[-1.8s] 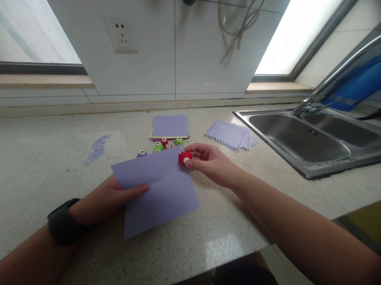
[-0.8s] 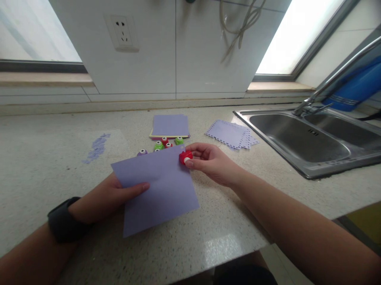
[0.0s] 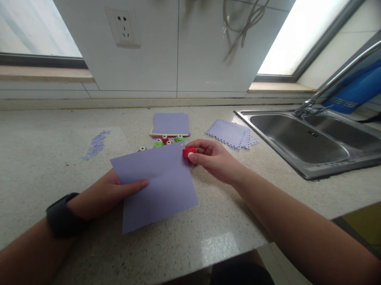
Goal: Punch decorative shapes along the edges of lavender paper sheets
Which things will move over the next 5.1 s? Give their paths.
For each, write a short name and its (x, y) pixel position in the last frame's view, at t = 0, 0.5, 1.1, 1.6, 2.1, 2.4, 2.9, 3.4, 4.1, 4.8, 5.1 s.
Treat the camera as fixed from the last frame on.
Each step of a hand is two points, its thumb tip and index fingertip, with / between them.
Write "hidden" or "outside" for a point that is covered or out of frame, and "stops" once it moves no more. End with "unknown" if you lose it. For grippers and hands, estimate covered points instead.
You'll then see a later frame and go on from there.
red craft punch: (189, 154) (188, 155) (186, 157) (186, 158) (188, 160) stops
left hand: (149, 179)/(152, 163) (149, 180)/(153, 165) (150, 180)/(154, 173) (150, 181)/(155, 172) (151, 181)/(155, 174) stops
right hand: (187, 158)/(184, 150) (186, 159)/(184, 151) (184, 161)/(182, 152) (183, 164)/(181, 153) (183, 170)/(185, 158) (184, 172)/(187, 161) (183, 174)/(191, 163) (184, 175)/(189, 162) stops

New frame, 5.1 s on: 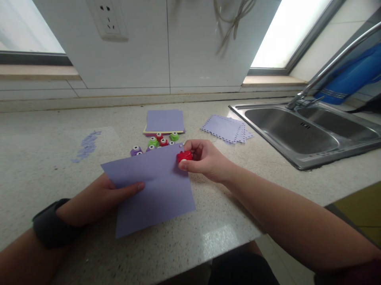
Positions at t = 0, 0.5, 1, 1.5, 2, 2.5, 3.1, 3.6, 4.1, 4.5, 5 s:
right hand: (178, 172)/(184, 157) (177, 171)/(185, 158) (177, 171)/(185, 158) (177, 167)/(184, 158) (181, 163)/(185, 155) (180, 163)/(184, 156) (177, 167)/(185, 158) (177, 167)/(184, 157) (181, 163)/(187, 155) (183, 163)/(186, 155) (180, 166)/(184, 157)

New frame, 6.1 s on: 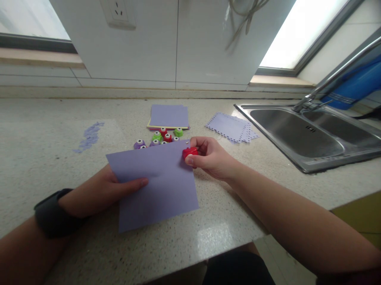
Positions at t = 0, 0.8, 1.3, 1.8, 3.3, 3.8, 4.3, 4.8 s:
red craft punch: (190, 154) (194, 151) (193, 151) (193, 152) (190, 154) (190, 155) (192, 153) (204, 132)
left hand: (149, 180)/(153, 172) (148, 179)/(154, 168) (148, 180)/(154, 168) (149, 180)/(154, 170) (149, 181)/(155, 171) (148, 183)/(153, 174) (150, 179)/(154, 169) (148, 173)/(153, 158)
right hand: (184, 164)/(191, 154) (188, 158)/(191, 151) (187, 160)/(192, 153) (187, 160)/(191, 153) (184, 162)/(190, 155) (182, 164)/(191, 154) (183, 164)/(192, 153) (204, 127)/(205, 134)

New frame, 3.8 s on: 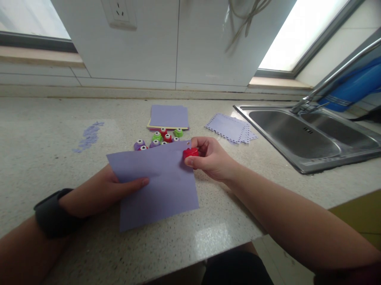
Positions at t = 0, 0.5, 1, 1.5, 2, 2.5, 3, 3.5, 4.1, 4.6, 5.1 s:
lavender paper sheet: (156, 181) (157, 182) (158, 177) (158, 172) (155, 163) (139, 164) (140, 184) (141, 185) (141, 185) (141, 185) (141, 181)
red craft punch: (190, 155) (191, 154) (203, 133) (202, 134) (202, 136) hidden hidden hidden hidden hidden hidden
left hand: (149, 183)/(153, 174) (150, 179)/(154, 169) (149, 173)/(153, 158) (147, 169)/(150, 155) (143, 161)/(146, 152) (129, 149)/(132, 145) (135, 167)/(137, 161) (137, 168)/(139, 162) (137, 168)/(138, 162) (136, 168)/(138, 162) (133, 163)/(135, 158)
right hand: (183, 165)/(191, 155) (184, 164)/(192, 153) (204, 128)/(205, 135) (199, 132)/(199, 135) (198, 137)/(201, 140) (196, 144)/(199, 148) (195, 148)/(199, 151) (194, 148)/(199, 152) (194, 149)/(198, 152) (192, 151)/(197, 154) (190, 153)/(191, 157)

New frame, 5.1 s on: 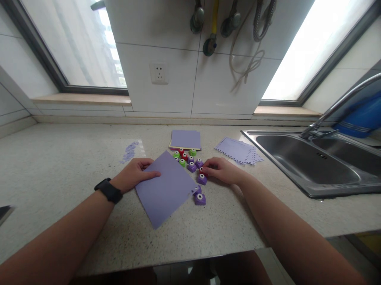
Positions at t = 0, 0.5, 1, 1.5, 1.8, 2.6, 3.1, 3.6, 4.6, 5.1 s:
lavender paper sheet: (165, 188) (159, 159) (157, 152) (161, 157) (166, 158) (179, 168) (175, 165) (177, 168) stops
purple craft punch: (199, 163) (199, 163) (199, 163) (198, 162) (199, 160) (211, 149) (208, 155) (207, 158) (206, 160) (204, 160)
left hand: (161, 173)/(161, 170) (149, 153)/(151, 150) (146, 150)/(147, 146) (148, 152)/(151, 148) (154, 154)/(156, 150) (172, 169)/(172, 163) (168, 166)/(166, 160) (170, 168)/(167, 162) stops
right hand: (202, 170)/(203, 173) (208, 156)/(205, 155) (199, 156)/(196, 157) (195, 160)/(191, 158) (195, 159)/(194, 158) (215, 146)/(216, 148) (209, 157)/(206, 153) (205, 161)/(206, 155) (204, 162)/(204, 157) (202, 163)/(203, 157)

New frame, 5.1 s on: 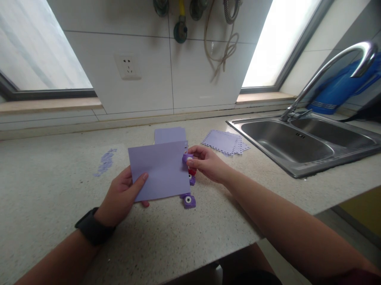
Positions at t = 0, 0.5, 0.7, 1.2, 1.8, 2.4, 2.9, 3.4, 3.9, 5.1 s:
lavender paper sheet: (160, 171) (160, 171) (159, 171) (159, 170) (158, 170) (157, 169) (157, 169) (138, 157) (136, 156) (128, 151)
left hand: (151, 175)/(150, 166) (151, 176)/(149, 167) (150, 175)/(148, 168) (148, 174)/(147, 167) (146, 174)/(146, 167) (145, 174)/(145, 166) (145, 174)/(146, 166) (131, 163)/(130, 157) (130, 163)/(129, 157) (119, 160)/(117, 155)
right hand: (186, 162)/(187, 155) (186, 163)/(187, 156) (186, 165)/(187, 156) (188, 160)/(186, 157) (189, 163)/(187, 157) (192, 160)/(188, 154) (193, 158)/(188, 152) (193, 156)/(193, 155) (190, 162)/(189, 160) (170, 161)/(165, 164)

